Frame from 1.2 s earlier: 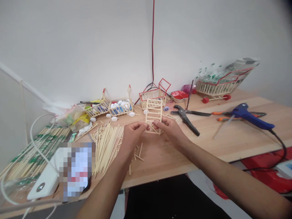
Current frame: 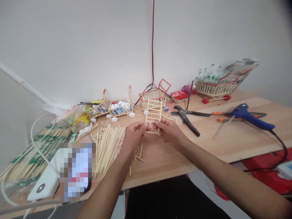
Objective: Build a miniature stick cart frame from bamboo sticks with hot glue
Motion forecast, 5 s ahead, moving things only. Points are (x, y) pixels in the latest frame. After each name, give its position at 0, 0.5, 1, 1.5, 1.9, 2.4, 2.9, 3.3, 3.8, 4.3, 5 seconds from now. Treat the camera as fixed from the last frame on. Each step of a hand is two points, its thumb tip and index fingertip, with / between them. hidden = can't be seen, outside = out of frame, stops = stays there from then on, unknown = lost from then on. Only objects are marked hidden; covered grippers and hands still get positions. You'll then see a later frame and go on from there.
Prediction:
ladder-shaped bamboo stick frame: (154, 116) (152, 118) (152, 118) (151, 117) (152, 117) (152, 117) (151, 117) (152, 116) (150, 115) (149, 114) (137, 109)
left hand: (149, 124)/(149, 126) (143, 119)/(143, 121) (150, 128)/(147, 131) (149, 127)/(147, 130) (148, 127)/(147, 130) (149, 126)/(147, 130) (148, 126)/(146, 129) (148, 126)/(147, 129) (147, 125)/(145, 128) (147, 124)/(144, 127) (137, 120)/(135, 123)
right hand: (155, 121)/(154, 127) (153, 123)/(154, 129) (153, 124)/(155, 130) (153, 124)/(153, 127) (154, 122)/(154, 128) (154, 122)/(154, 127) (153, 123)/(153, 126) (154, 123)/(153, 126) (154, 124)/(153, 125) (154, 122)/(152, 124) (162, 114)/(159, 116)

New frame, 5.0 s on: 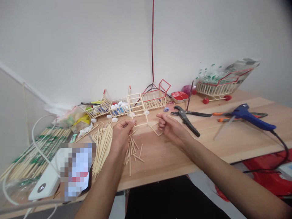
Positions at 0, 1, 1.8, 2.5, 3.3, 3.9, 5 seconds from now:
ladder-shaped bamboo stick frame: (137, 109) (135, 108) (139, 110) (142, 111) stops
right hand: (162, 114)/(159, 116) (171, 116)/(175, 108) (169, 111)/(170, 109) (167, 118)/(167, 114) (168, 118)/(167, 112) (165, 115)/(164, 111) (167, 114)/(168, 110)

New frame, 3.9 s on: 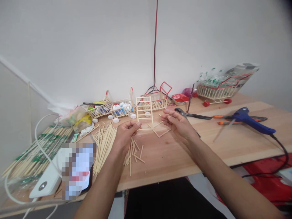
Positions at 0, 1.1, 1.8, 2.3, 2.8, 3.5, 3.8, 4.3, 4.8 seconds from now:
right hand: (166, 116)/(165, 112) (168, 116)/(169, 111) (168, 114)/(169, 110) (168, 114)/(167, 111) (168, 115)/(167, 113) (165, 117)/(165, 120) (166, 115)/(165, 123) (154, 127)/(153, 131) (155, 125)/(155, 131)

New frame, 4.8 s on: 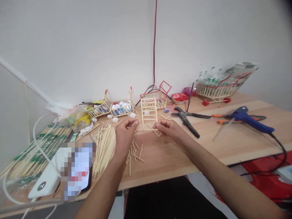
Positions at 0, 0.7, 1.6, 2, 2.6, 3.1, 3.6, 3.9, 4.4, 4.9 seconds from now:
left hand: (138, 121)/(138, 121) (148, 125)/(149, 123) (147, 124)/(148, 126) (147, 124)/(147, 126) (136, 119)/(136, 118) (146, 123)/(144, 123) (148, 124)/(146, 124) (154, 127)/(151, 126) (155, 128)/(152, 128) (156, 128)/(152, 128)
right hand: (155, 124)/(155, 130) (153, 127)/(154, 133) (152, 128)/(153, 134) (152, 128)/(153, 134) (154, 125)/(155, 130) (155, 123)/(156, 129) (155, 123)/(154, 120) (156, 120)/(156, 122) (157, 121)/(157, 122) (157, 121)/(159, 122)

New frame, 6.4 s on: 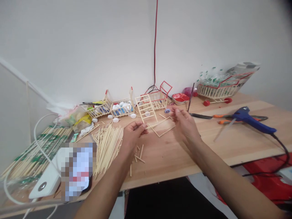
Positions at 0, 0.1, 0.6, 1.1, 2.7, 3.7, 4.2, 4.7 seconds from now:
ladder-shaped bamboo stick frame: (146, 111) (146, 111) (149, 110) (153, 112) (145, 109) stops
right hand: (175, 109)/(173, 109) (180, 106)/(178, 106) (212, 114)/(208, 114) (164, 133)/(158, 120) unknown

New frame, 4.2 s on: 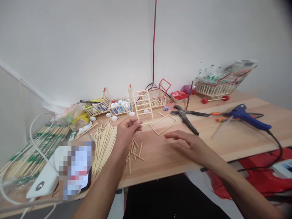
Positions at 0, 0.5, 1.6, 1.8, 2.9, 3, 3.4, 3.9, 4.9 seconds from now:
ladder-shaped bamboo stick frame: (143, 107) (143, 107) (144, 108) (144, 108) (146, 111) (145, 111) (143, 112) (144, 113) (141, 116)
left hand: (143, 121)/(140, 121) (143, 121)/(139, 121) (142, 121)/(140, 121) (141, 121)/(140, 121) (140, 119)/(138, 116) (139, 119)/(137, 114) (143, 120)/(145, 120) (135, 116)/(136, 118) (146, 121)/(144, 121)
right hand: (173, 143)/(166, 137) (167, 143)/(163, 144) (161, 108)/(157, 102) (158, 106)/(161, 116) (152, 118)/(155, 122) (153, 118)/(155, 122) (151, 119)/(153, 124) (152, 119)/(154, 123) (149, 122)/(152, 126)

